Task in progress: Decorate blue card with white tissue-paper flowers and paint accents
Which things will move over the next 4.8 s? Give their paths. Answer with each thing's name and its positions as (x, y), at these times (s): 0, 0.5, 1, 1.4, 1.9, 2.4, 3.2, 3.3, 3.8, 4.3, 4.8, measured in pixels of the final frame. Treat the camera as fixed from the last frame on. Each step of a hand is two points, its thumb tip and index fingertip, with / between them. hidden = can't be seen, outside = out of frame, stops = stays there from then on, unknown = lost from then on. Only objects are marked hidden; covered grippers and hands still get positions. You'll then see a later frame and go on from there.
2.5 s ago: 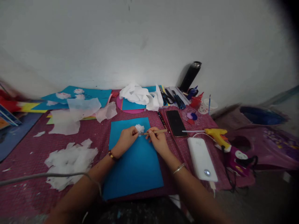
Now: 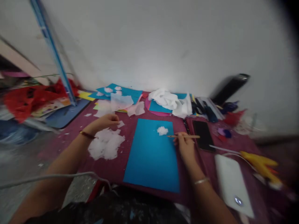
wooden-handled craft brush: (184, 136) (181, 134) (185, 136) (180, 135) (177, 135) (183, 135) (183, 136) (179, 136) (178, 134) (180, 136) (175, 136)
small white tissue piece: (121, 124) (158, 139) (165, 131) (162, 128) (162, 130) hidden hidden hidden hidden hidden hidden
small white tissue piece: hidden hidden hidden hidden hidden hidden (125, 124) (131, 125) (156, 134) (162, 129) (162, 129)
left hand: (121, 125)/(118, 126) (158, 138)/(156, 139) (163, 131)/(161, 133) (162, 124)/(161, 125) (160, 127)/(161, 128) (141, 115)/(141, 116) (127, 123)/(124, 124) (134, 125)/(131, 125) (159, 135)/(157, 135) (160, 131)/(159, 133) (160, 126)/(161, 126)
right hand: (178, 133)/(175, 136) (176, 131)/(173, 132) (181, 132)/(177, 133) (174, 132)/(171, 132) (172, 132)/(168, 132) (180, 132)/(176, 135) (176, 133)/(174, 136) (175, 134)/(173, 136) (173, 131)/(171, 132) (175, 133)/(173, 134) (171, 134)/(167, 134)

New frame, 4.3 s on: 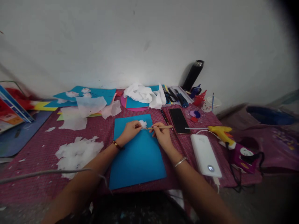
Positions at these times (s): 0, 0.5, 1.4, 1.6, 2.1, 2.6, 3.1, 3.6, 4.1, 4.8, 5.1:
wooden-handled craft brush: (158, 128) (155, 129) (161, 126) (160, 128) (160, 127) (152, 134) (152, 136) (151, 135) (157, 125) (157, 125) (160, 124)
small white tissue piece: hidden hidden hidden hidden (96, 128) (141, 134) (143, 134) (142, 135) (136, 114) (139, 117) (148, 129)
left hand: (141, 127)/(141, 129) (140, 122)/(141, 122) (108, 120)/(109, 121) (94, 138)/(95, 138) (99, 130)/(98, 131) (141, 134)/(145, 129) (145, 137)/(140, 137) (145, 136)/(141, 136) (138, 115)/(134, 115) (139, 117)/(139, 118) (147, 128)/(147, 129)
right hand: (154, 125)/(153, 127) (150, 128)/(147, 128) (156, 125)/(155, 127) (154, 126)/(153, 128) (155, 125)/(154, 127) (144, 135)/(144, 135) (145, 136)/(145, 138) (145, 136)/(145, 138) (158, 124)/(151, 125) (153, 124)/(151, 125) (156, 122)/(153, 123)

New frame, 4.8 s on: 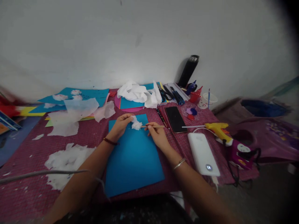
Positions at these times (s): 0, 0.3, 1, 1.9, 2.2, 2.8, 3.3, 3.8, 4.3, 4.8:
small white tissue piece: (134, 119) (144, 131) (141, 126) hidden hidden hidden hidden hidden hidden hidden
small white tissue piece: hidden hidden hidden hidden hidden (68, 147) (122, 116) (141, 123) (140, 125) (139, 126)
left hand: (134, 119)/(133, 120) (143, 130)/(143, 131) (139, 123)/(139, 121) (108, 116)/(110, 117) (72, 142)/(74, 140) (71, 146)/(65, 148) (123, 117)/(120, 118) (138, 123)/(140, 124) (139, 125)/(141, 126) (137, 125)/(140, 122)
right hand: (149, 126)/(146, 126) (152, 123)/(149, 124) (150, 126)/(147, 127) (154, 125)/(153, 127) (152, 126)/(152, 128) (153, 126)/(153, 126) (148, 122)/(146, 122) (149, 122)/(146, 124) (153, 119)/(151, 122) (152, 120)/(150, 123)

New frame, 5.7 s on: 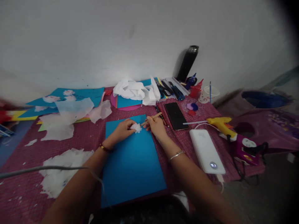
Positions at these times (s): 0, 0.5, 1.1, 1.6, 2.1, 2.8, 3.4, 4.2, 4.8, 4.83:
wooden-handled craft brush: (151, 119) (159, 118) (150, 123) (150, 124) (144, 125) (145, 124) (148, 126) (155, 120) (154, 122) (152, 123)
left hand: (134, 130)/(136, 128) (126, 121)/(128, 119) (130, 125)/(128, 131) (131, 126)/(131, 128) (128, 123)/(130, 125) (131, 128)/(134, 128) (132, 125)/(133, 127) (126, 122)/(126, 125) (115, 178)/(120, 172) (113, 181)/(119, 175)
right hand: (147, 117)/(145, 122) (158, 113)/(155, 118) (147, 122)/(146, 123) (148, 122)/(147, 124) (141, 124)/(141, 127) (141, 124)/(141, 127) (144, 124)/(144, 128) (154, 118)/(152, 120) (152, 120)/(151, 123) (151, 121)/(151, 124)

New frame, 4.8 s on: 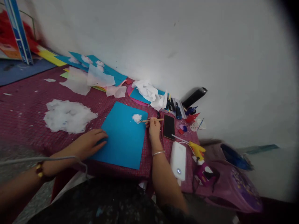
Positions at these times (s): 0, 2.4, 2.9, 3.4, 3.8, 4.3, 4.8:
wooden-handled craft brush: (152, 120) (155, 121) (153, 121) (145, 120) (144, 119) (143, 122) (143, 122)
right hand: (152, 118)/(150, 120) (157, 115)/(153, 120) (149, 116)/(147, 121) (141, 120)/(139, 118) (143, 120)/(141, 118) (141, 121)/(138, 119) (140, 122)/(138, 121)

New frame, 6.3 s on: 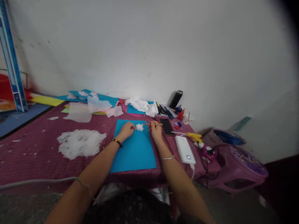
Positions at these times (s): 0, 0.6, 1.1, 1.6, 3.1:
left hand: (131, 129)/(135, 130) (132, 130)/(137, 125) (132, 128)/(135, 124) (133, 131)/(136, 131) (134, 136)/(139, 136)

